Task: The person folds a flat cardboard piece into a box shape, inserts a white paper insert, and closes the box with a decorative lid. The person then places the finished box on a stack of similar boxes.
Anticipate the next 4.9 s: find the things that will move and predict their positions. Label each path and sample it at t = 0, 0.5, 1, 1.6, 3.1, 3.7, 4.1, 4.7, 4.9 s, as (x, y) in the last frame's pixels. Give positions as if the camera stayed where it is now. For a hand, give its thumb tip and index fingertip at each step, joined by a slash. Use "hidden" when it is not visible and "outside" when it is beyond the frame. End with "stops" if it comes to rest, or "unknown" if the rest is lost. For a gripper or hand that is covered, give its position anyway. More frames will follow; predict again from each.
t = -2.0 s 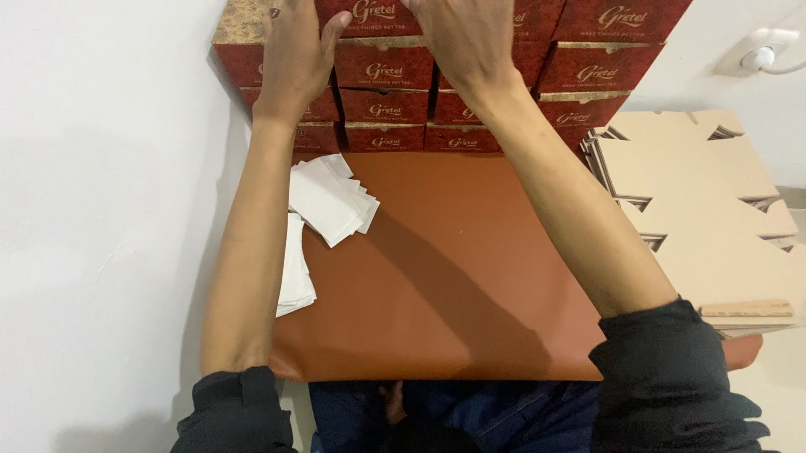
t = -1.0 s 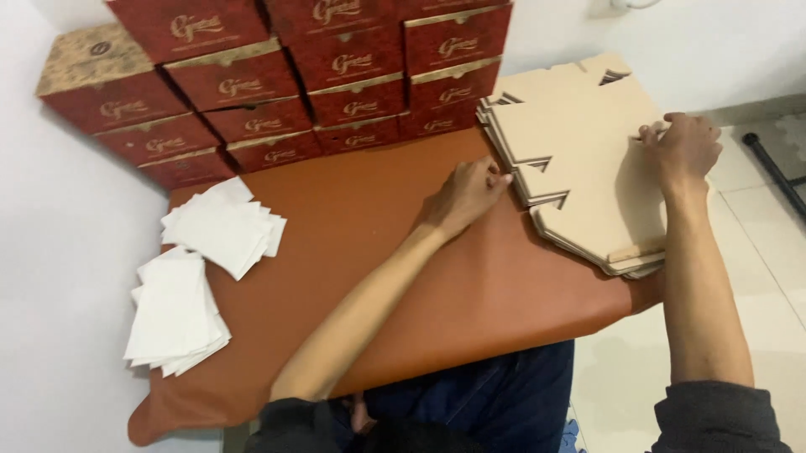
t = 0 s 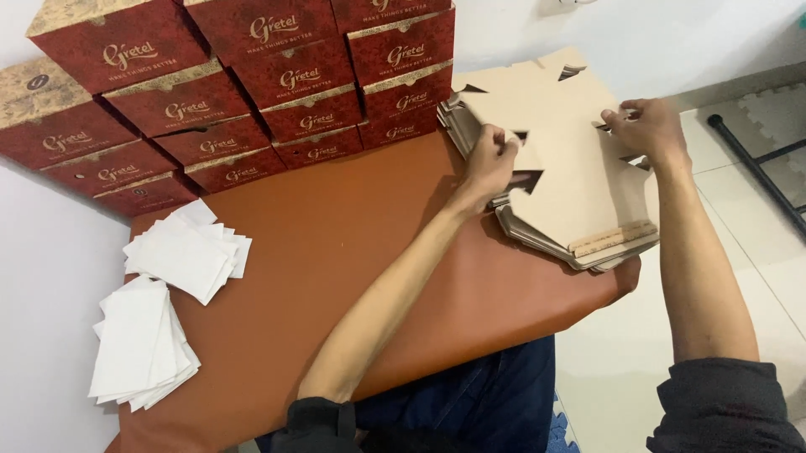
die-cut cardboard box blank with red printed side: (562, 148) (598, 153) (418, 265) (362, 264) (354, 263) (358, 264) stops
left hand: (515, 139)/(509, 143) (511, 152)/(511, 160) (334, 269)/(340, 268) (299, 288)/(280, 272) (352, 322)/(324, 296) (380, 392)/(374, 379) (381, 397)/(376, 396) (379, 374)/(377, 369) (379, 379)/(381, 374)
right hand: (605, 109)/(624, 109) (689, 101)/(696, 100) (497, 235)/(511, 202) (435, 258)/(439, 230) (414, 355)/(380, 329) (412, 382)/(422, 363) (428, 383)/(432, 371) (434, 355)/(433, 344) (435, 362)/(436, 353)

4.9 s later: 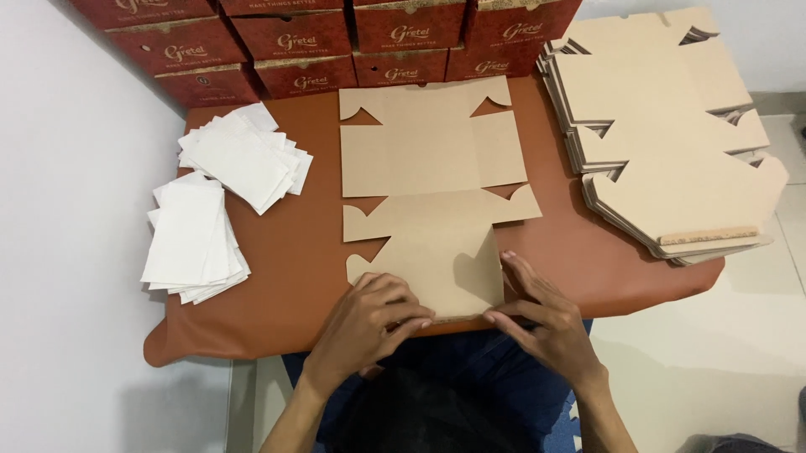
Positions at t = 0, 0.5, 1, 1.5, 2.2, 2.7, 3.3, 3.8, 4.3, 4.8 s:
left hand: (432, 324)/(434, 319) (428, 322)/(438, 319) (426, 319)/(440, 318) (434, 335)/(444, 313) (429, 329)/(445, 324) (366, 280)/(337, 259) (454, 327)/(437, 268) (445, 316)/(438, 262) (387, 286)/(383, 245) (405, 281)/(402, 245)
right hand: (488, 319)/(490, 310) (486, 312)/(480, 290) (487, 310)/(475, 302) (470, 337)/(491, 254) (472, 283)/(465, 248) (462, 257)/(465, 250) (463, 266)/(462, 256) (469, 281)/(456, 245) (507, 279)/(507, 237) (506, 244)/(528, 200)

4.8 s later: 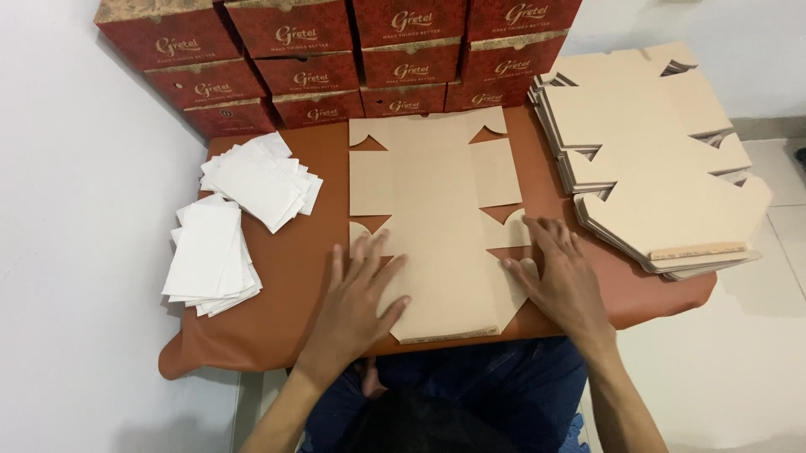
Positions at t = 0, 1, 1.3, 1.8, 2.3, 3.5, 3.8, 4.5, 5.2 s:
die-cut cardboard box blank with red printed side: (435, 218) (435, 218) (433, 219) (435, 218) (435, 218) (437, 242) (441, 199) (433, 186) (432, 187)
left hand: (407, 297)/(404, 263) (383, 254)/(361, 234) (400, 251)/(374, 211) (433, 271)/(421, 232) (374, 253)/(379, 241) (370, 275)/(396, 255) (388, 189)/(388, 195) (388, 174)/(389, 147) (434, 201)/(415, 152)
right hand: (502, 262)/(522, 221) (451, 244)/(445, 222) (449, 243)/(445, 224) (443, 252)/(442, 221) (503, 244)/(492, 222) (525, 263)/(512, 252) (513, 175)/(530, 175) (465, 193)/(475, 147) (445, 191)/(465, 156)

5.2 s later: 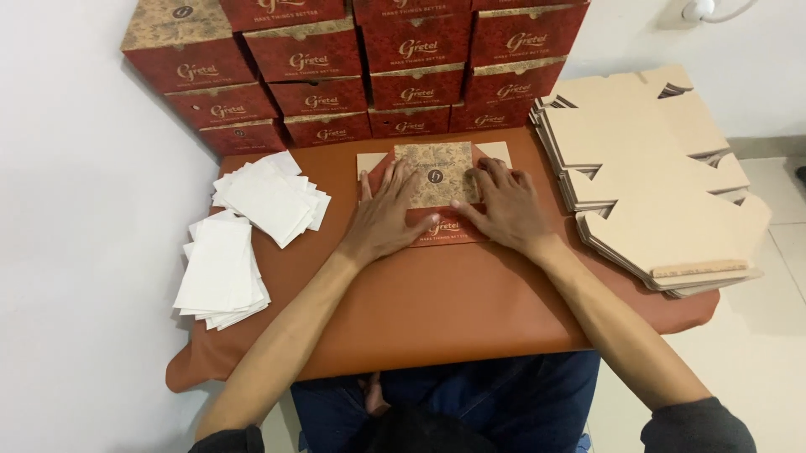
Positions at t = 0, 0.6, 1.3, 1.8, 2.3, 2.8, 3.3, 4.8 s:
left hand: (439, 217)/(420, 170) (402, 203)/(379, 146) (395, 214)/(400, 194) (393, 204)/(391, 194) (385, 209)/(404, 204) (407, 220)/(413, 198) (401, 206)/(412, 197) (444, 227)/(435, 208)
right hand: (450, 207)/(469, 174) (480, 183)/(496, 142) (486, 212)/(487, 200) (481, 194)/(486, 183) (494, 213)/(477, 199) (487, 230)/(480, 195) (481, 207)/(479, 196) (449, 224)/(456, 216)

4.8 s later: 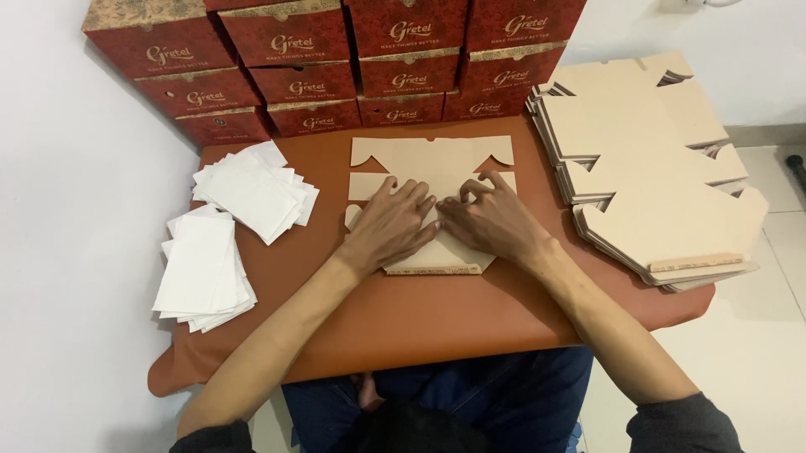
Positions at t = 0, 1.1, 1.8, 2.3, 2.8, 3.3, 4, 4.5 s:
die-cut cardboard box blank with red printed side: (433, 205) (442, 240) (425, 222) (435, 206) (442, 205) stops
left hand: (438, 223)/(429, 203) (429, 250)/(428, 232) (408, 223)/(416, 197) (418, 203)/(434, 195) (425, 205)/(432, 187) (435, 263)/(435, 234) (428, 257)/(437, 231) (361, 246)/(346, 246)
right hand: (444, 219)/(451, 211) (470, 205)/(474, 200) (472, 225)/(469, 202) (461, 260)/(482, 240) (492, 255)/(513, 220) (497, 254)/(504, 214) (440, 277)/(441, 247) (442, 279)/(441, 248)

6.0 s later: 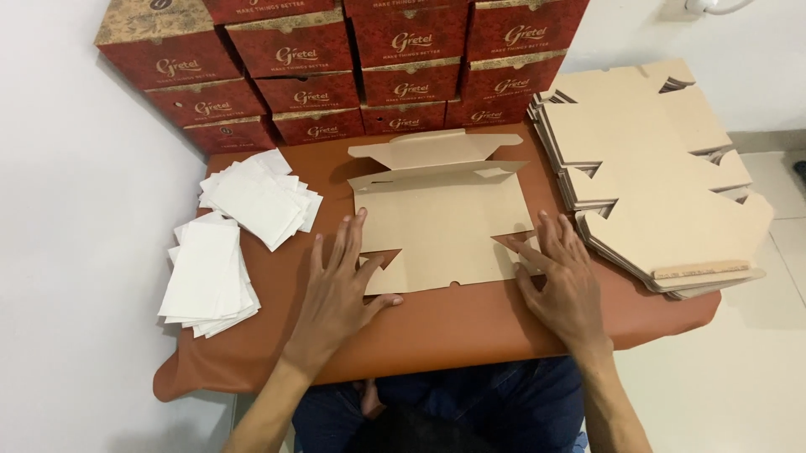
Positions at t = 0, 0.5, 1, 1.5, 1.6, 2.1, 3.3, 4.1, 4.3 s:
left hand: (405, 302)/(382, 258) (410, 292)/(417, 260) (400, 231)/(401, 226) (429, 254)/(432, 213) (428, 255)/(431, 216) (434, 263)/(438, 224) (429, 305)/(443, 271) stops
right hand: (511, 268)/(504, 243) (469, 293)/(474, 240) (474, 229)/(477, 206) (446, 248)/(448, 208) (443, 250)/(449, 209) (455, 230)/(461, 218) (480, 222)/(483, 187) (436, 248)/(447, 200) (428, 258)/(440, 211)

